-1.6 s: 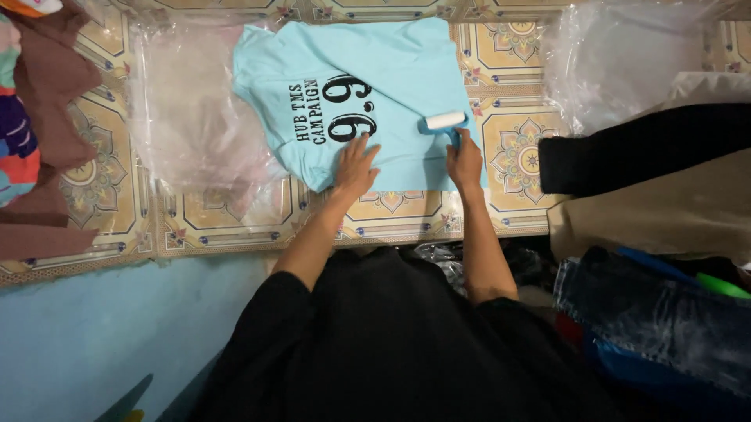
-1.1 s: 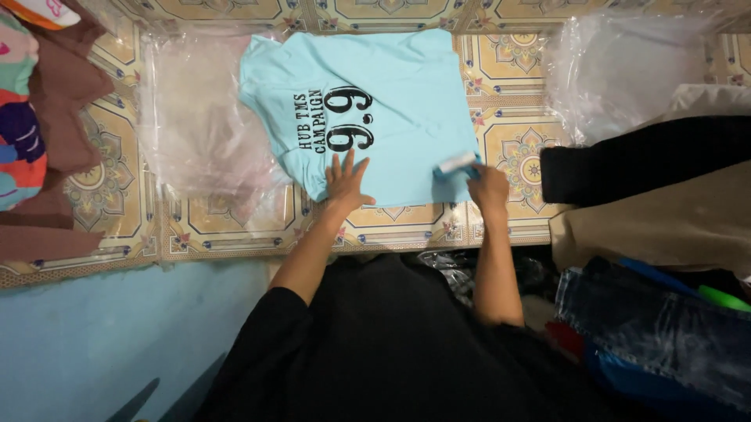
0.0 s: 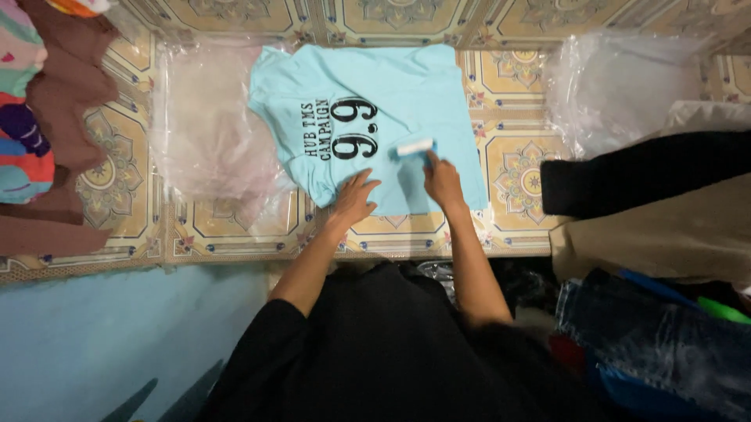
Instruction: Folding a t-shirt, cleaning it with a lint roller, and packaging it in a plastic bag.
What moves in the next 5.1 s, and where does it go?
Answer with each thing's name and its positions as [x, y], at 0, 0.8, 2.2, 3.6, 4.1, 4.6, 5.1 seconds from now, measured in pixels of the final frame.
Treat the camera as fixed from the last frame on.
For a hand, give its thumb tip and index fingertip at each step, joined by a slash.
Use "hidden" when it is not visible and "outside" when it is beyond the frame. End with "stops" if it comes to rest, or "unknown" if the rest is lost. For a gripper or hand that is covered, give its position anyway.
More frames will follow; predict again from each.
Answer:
blue-handled lint roller: [417, 150] [387, 173] [410, 147] [306, 145] [301, 167] [373, 168] [344, 189]
left hand: [374, 204]/[378, 182] [346, 196]/[345, 179] [351, 171]/[346, 146] [322, 207]/[311, 193] [277, 190]/[275, 180] [295, 185]/[288, 173] [279, 163]/[274, 160]
right hand: [425, 168]/[427, 154] [397, 186]/[395, 174] [431, 170]/[426, 151] [339, 159]/[324, 144] [339, 171]/[319, 160] [409, 166]/[393, 158] [384, 185]/[365, 177]

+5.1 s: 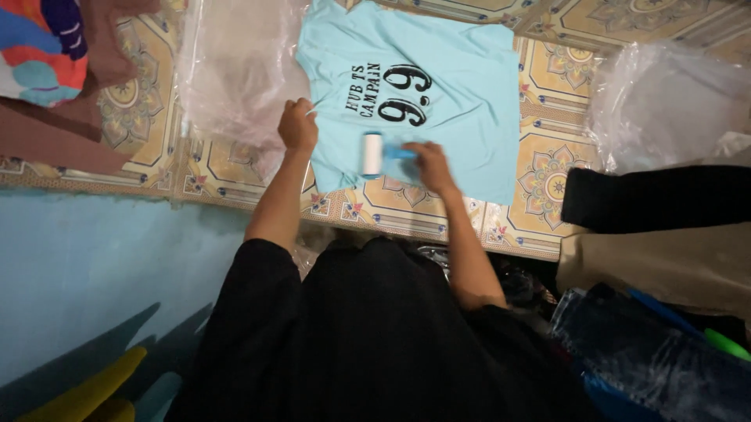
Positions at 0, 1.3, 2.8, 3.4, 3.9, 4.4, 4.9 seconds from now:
light blue printed t-shirt: [411, 100] [412, 121] [411, 125] [408, 123] [404, 119] [408, 123] [417, 133]
blue-handled lint roller: [379, 155] [494, 117] [397, 109] [339, 79] [344, 73] [440, 82] [490, 135]
left hand: [316, 114]/[311, 110] [420, 191]/[435, 163] [371, 153]/[356, 123] [365, 154]/[364, 151] [367, 158]/[369, 145] [388, 137]/[392, 110] [406, 170]/[405, 138]
right hand: [420, 158]/[403, 147] [491, 142]/[499, 130] [414, 127]/[412, 111] [361, 102]/[352, 82] [369, 96]/[359, 76] [451, 128]/[455, 97] [491, 169]/[498, 149]

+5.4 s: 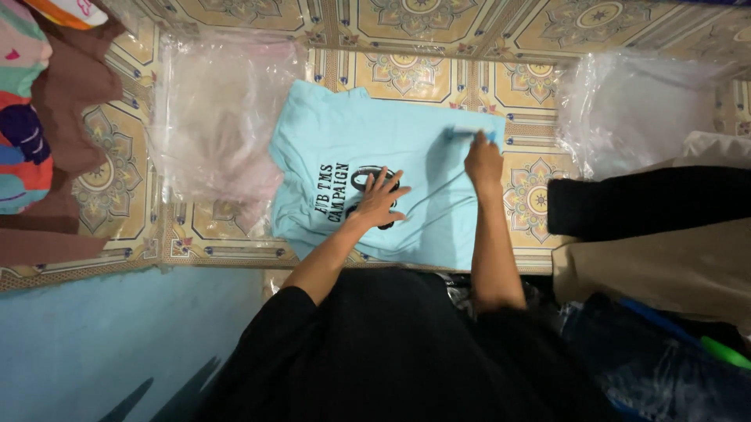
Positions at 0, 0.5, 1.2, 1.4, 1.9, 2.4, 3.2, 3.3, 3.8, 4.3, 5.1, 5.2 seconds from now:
light blue printed t-shirt: [385, 173] [387, 176] [386, 171] [385, 170] [386, 164] [378, 157] [381, 172] [384, 172] [386, 169] [385, 169] [393, 155] [394, 158]
blue-handled lint roller: [472, 136] [415, 110] [369, 103] [375, 130] [322, 97] [312, 115] [405, 104] [407, 111] [394, 208] stops
left hand: [405, 215]/[409, 189] [399, 216]/[403, 197] [358, 197]/[349, 161] [333, 181]/[324, 155] [333, 183]/[319, 159] [329, 180]/[321, 168] [370, 197]/[369, 169] [373, 198]/[371, 168] [368, 183]/[367, 162] [362, 155]/[366, 147] [359, 91]/[370, 75] [360, 88]/[366, 80]
right hand: [474, 144]/[476, 135] [423, 132]/[423, 113] [377, 126]/[373, 106] [382, 145]/[379, 128] [333, 113]/[323, 94] [317, 129]/[307, 111] [408, 134]/[412, 110] [408, 142]/[422, 121] [425, 197]/[420, 185] [440, 151]/[443, 134] [459, 96]/[462, 89] [466, 98]/[468, 91]

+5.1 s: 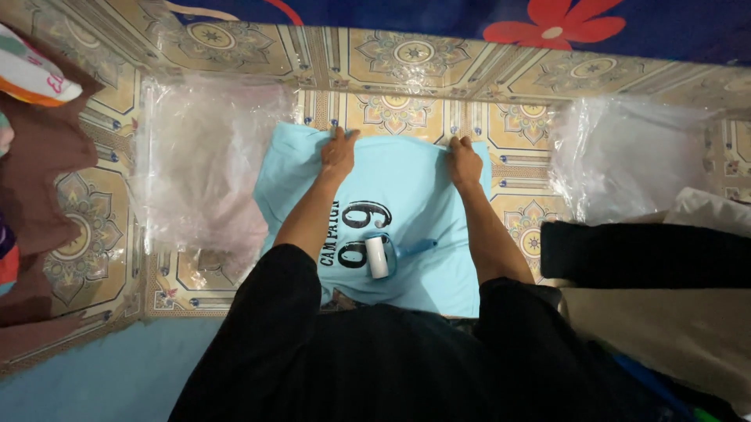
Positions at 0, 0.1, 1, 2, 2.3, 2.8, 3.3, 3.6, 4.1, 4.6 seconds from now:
light blue printed t-shirt: [381, 213] [382, 218] [368, 264] [369, 263] [370, 261] [372, 266] [371, 262] [373, 270] [379, 274] [383, 258]
blue-handled lint roller: [387, 254] [387, 254] [382, 252] [454, 203] [414, 195] [419, 190] [394, 188] [417, 190] [393, 206] [388, 195]
left hand: [345, 148]/[357, 131] [347, 145]/[353, 136] [345, 250]/[352, 239] [370, 259]/[369, 242] [365, 259]/[365, 239] [354, 262]/[350, 242] [337, 237]/[328, 223] [327, 246]/[324, 250] [329, 243]/[331, 227] [352, 228]/[338, 210]
right hand: [450, 155]/[453, 149] [456, 160]/[458, 153] [414, 281]/[404, 254] [479, 246]/[473, 225] [446, 238]/[432, 220] [427, 240]/[428, 221] [407, 247]/[407, 224] [427, 250]/[432, 229] [419, 243]/[408, 227] [406, 244]/[404, 225]

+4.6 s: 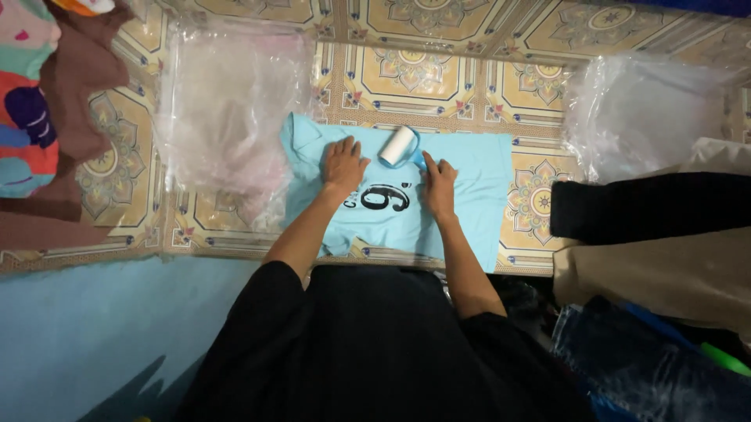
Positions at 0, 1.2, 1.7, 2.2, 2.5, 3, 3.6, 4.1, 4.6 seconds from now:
light blue printed t-shirt: [399, 190] [399, 182] [400, 186] [393, 184] [395, 184] [393, 184] [398, 186] [398, 185] [397, 171]
blue-handled lint roller: [401, 148] [365, 143] [420, 157] [344, 141] [319, 139] [292, 142] [335, 174] [429, 175] [431, 153]
left hand: [371, 157]/[358, 142] [329, 152]/[341, 139] [348, 148]/[346, 145] [333, 189]/[326, 184] [326, 194]/[323, 189] [318, 210]/[316, 216] [295, 169]/[301, 156] [342, 180]/[346, 160] [365, 161]/[363, 139]
right hand: [423, 172]/[422, 152] [397, 152]/[382, 139] [449, 170]/[438, 154] [374, 148]/[360, 134] [352, 151]/[335, 136] [330, 154]/[308, 137] [369, 174]/[346, 164] [459, 188]/[455, 175] [451, 172]/[459, 157]

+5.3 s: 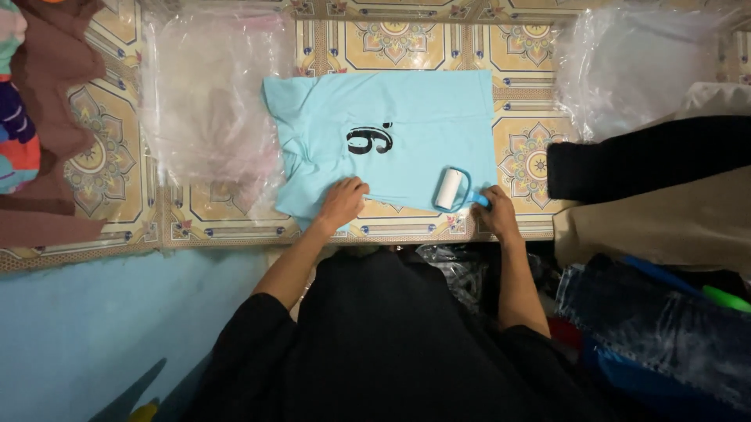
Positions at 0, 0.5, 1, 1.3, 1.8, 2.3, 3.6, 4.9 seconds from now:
light blue printed t-shirt: [385, 141] [377, 137] [378, 125] [381, 127] [380, 130] [379, 128] [384, 129] [410, 126]
blue-handled lint roller: [455, 191] [463, 169] [463, 155] [473, 131] [421, 136] [430, 149] [422, 137] [431, 143]
left hand: [360, 198]/[365, 193] [328, 178]/[332, 170] [349, 149]/[351, 128] [375, 174]/[381, 157] [366, 179]/[372, 160] [342, 176]/[337, 163] [348, 174]/[343, 155] [321, 173]/[312, 150]
right hand: [474, 207]/[478, 196] [486, 186]/[487, 175] [465, 180]/[469, 163] [469, 160]/[478, 140] [436, 162]/[431, 140] [457, 165]/[439, 146] [445, 175]/[439, 141] [462, 164]/[451, 140]

